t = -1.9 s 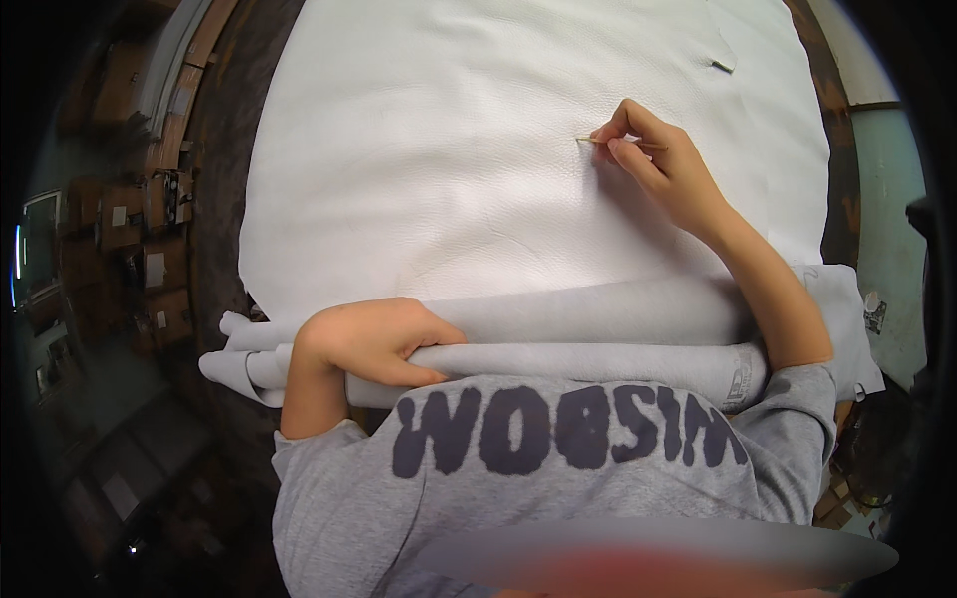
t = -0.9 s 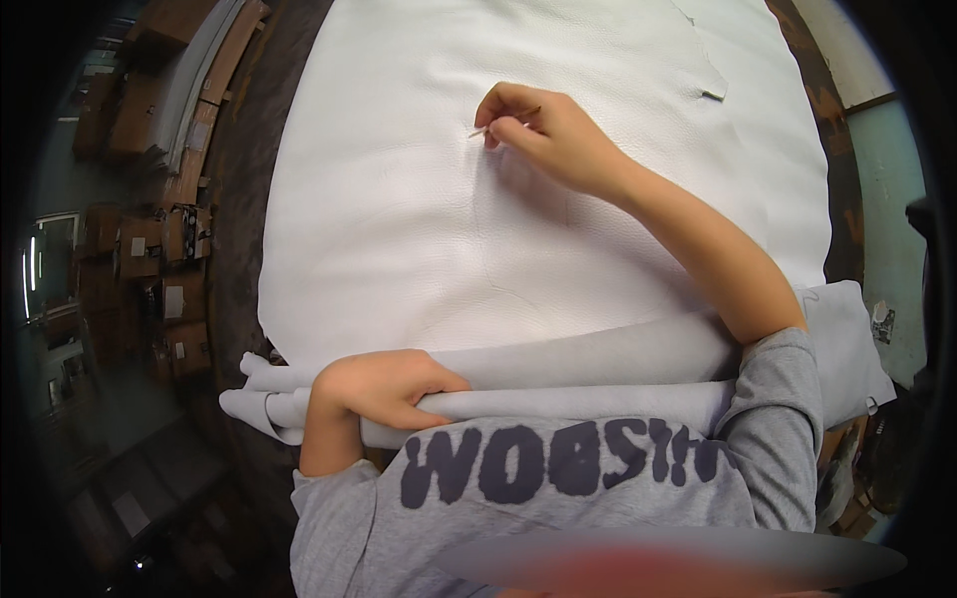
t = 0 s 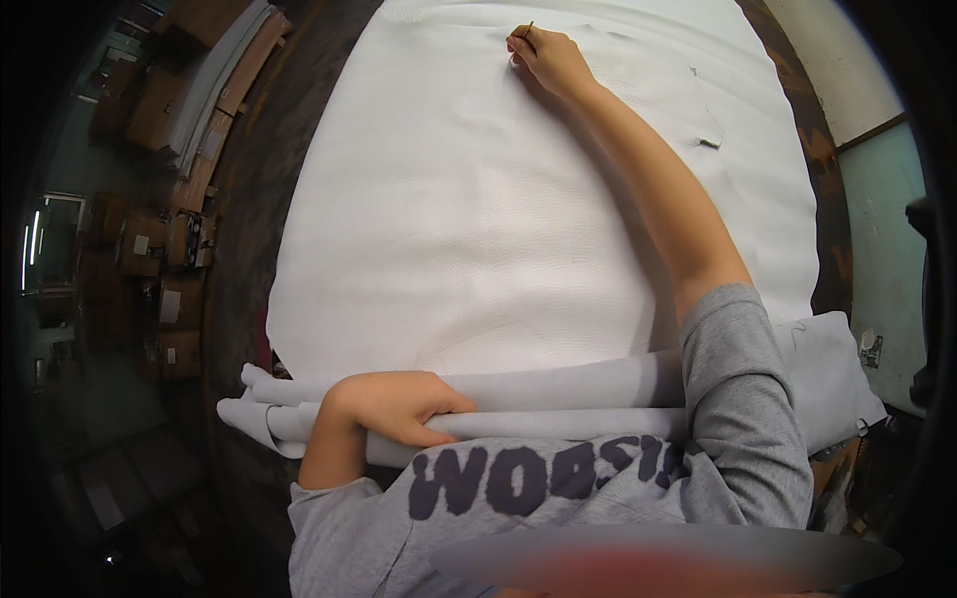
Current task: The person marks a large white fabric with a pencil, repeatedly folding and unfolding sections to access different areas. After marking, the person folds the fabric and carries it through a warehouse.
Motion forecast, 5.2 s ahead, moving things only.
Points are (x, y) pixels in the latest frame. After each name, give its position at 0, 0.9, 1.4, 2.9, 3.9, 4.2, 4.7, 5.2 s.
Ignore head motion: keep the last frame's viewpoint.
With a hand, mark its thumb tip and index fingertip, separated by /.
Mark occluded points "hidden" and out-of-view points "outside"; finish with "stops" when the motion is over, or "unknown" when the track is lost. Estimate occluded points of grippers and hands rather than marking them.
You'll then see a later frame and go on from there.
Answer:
large white fabric sheet: (541, 247) (566, 267) (568, 259) (560, 267) (529, 274) stops
thin marking pencil: (522, 39) (713, 171) (686, 157) (654, 166) (586, 90) (537, 132) (543, 144) (523, 140)
right hand: (509, 40)/(513, 48) (692, 166)/(684, 182) (667, 154)/(662, 161) (631, 171)/(624, 177) (557, 95)/(559, 100) (517, 129)/(518, 150) (514, 152)/(519, 173) (505, 144)/(515, 153)

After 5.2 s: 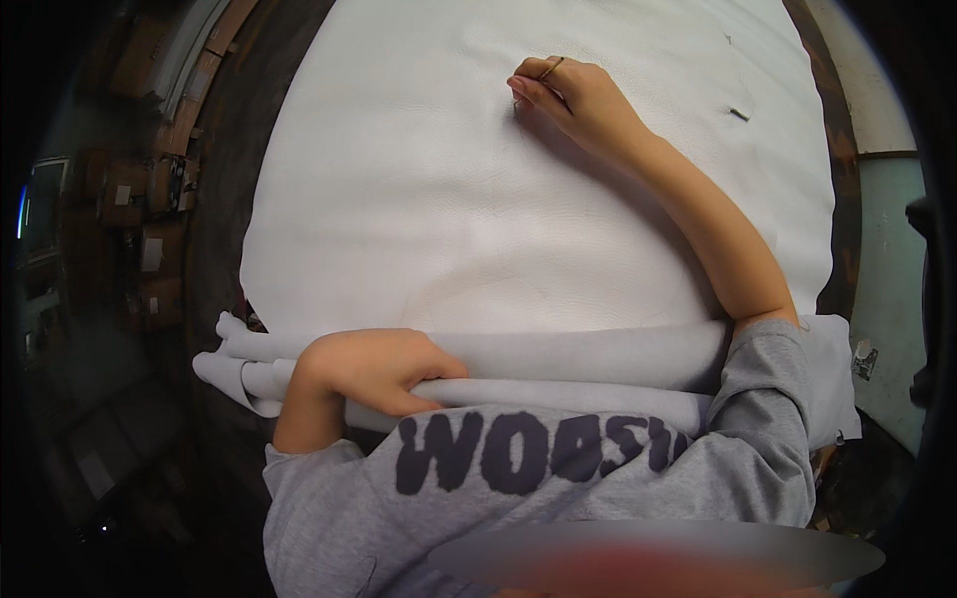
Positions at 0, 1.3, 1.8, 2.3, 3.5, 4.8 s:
large white fabric sheet: (534, 224) (529, 220) (536, 228) (548, 214) (537, 238) (567, 242)
thin marking pencil: (540, 78) hidden hidden hidden (565, 114) hidden
right hand: (520, 79)/(529, 91) (771, 23)/(732, 45) unknown

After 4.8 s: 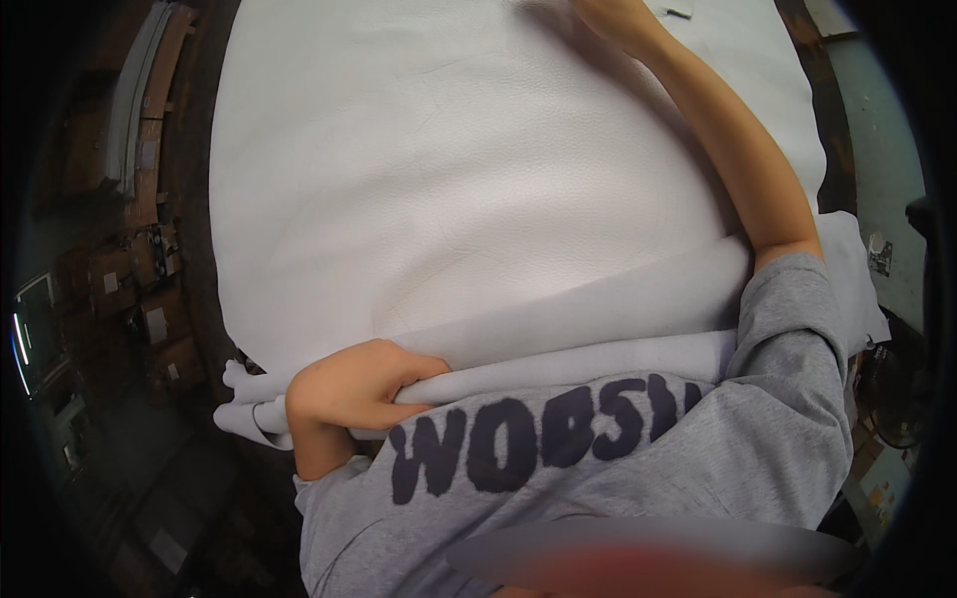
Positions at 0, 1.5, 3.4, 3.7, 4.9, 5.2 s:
large white fabric sheet: (516, 202) (505, 146) (481, 150) (473, 254) (469, 167) (478, 136)
thin marking pencil: hidden (665, 27) hidden (818, 194) hidden hidden
left hand: (436, 416)/(448, 394) (414, 295)/(421, 255) (323, 248)/(339, 191) (351, 326)/(335, 281) (304, 165)/(285, 180) (304, 99)/(245, 105)
right hand: outside (644, 23)/(637, 36) (682, 161)/(686, 127) (797, 234)/(807, 203) (732, 95)/(743, 58) (692, 167)/(708, 129)

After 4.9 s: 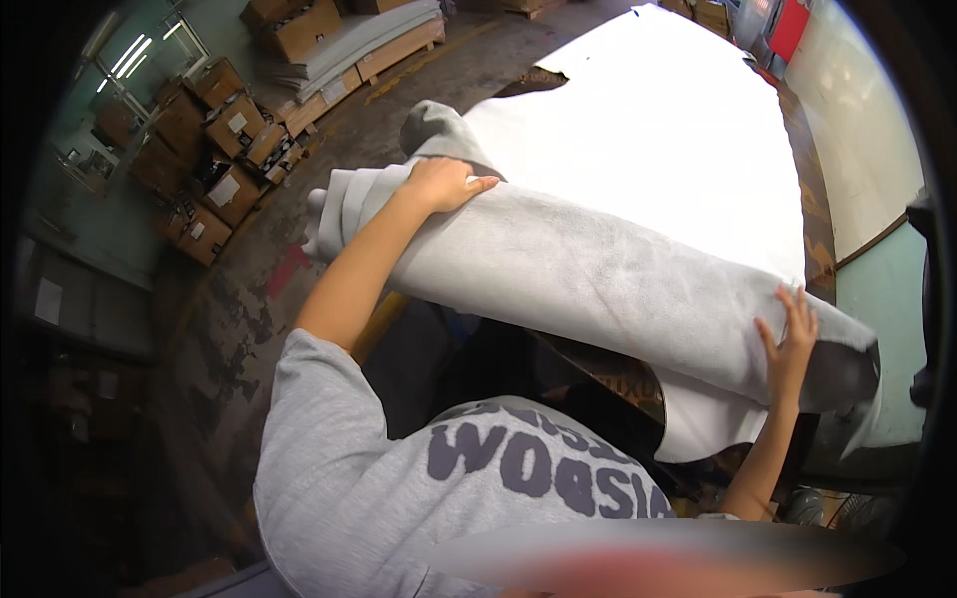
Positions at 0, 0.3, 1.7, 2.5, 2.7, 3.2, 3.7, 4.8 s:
large white fabric sheet: (591, 277) (600, 271) (644, 151) (554, 243) (455, 282) (348, 230) (179, 327) (67, 432)
left hand: (502, 189)/(471, 189) (517, 163)/(479, 129) (502, 156)/(528, 109) (470, 273)/(472, 267) (358, 327)/(366, 320) (266, 312)/(271, 301) (167, 383)/(163, 376) (106, 487)/(111, 494)
right hand: (768, 322)/(785, 296) (720, 367)/(742, 345) (697, 227)/(690, 216) (764, 276)/(761, 300) (730, 230)/(720, 255) (479, 100)/(508, 113) (197, 209)/(204, 206) (79, 460)/(81, 463)

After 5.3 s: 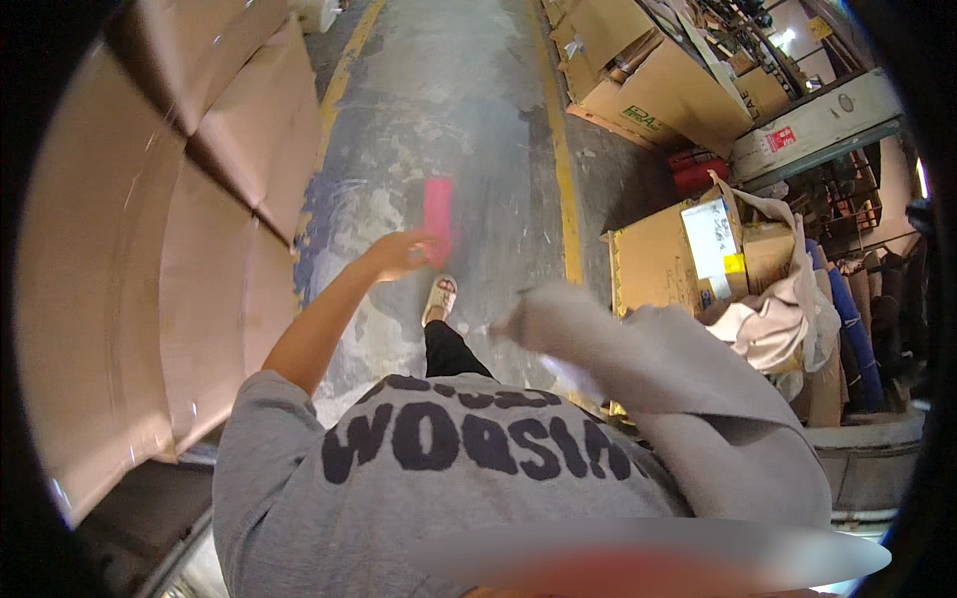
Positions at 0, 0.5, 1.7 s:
large white fabric sheet: (680, 381) (668, 63) outside
left hand: (423, 266)/(426, 245) (331, 258)/(322, 263) (412, 13)/(408, 17)
right hand: (527, 327)/(533, 319) (577, 52)/(577, 55) outside

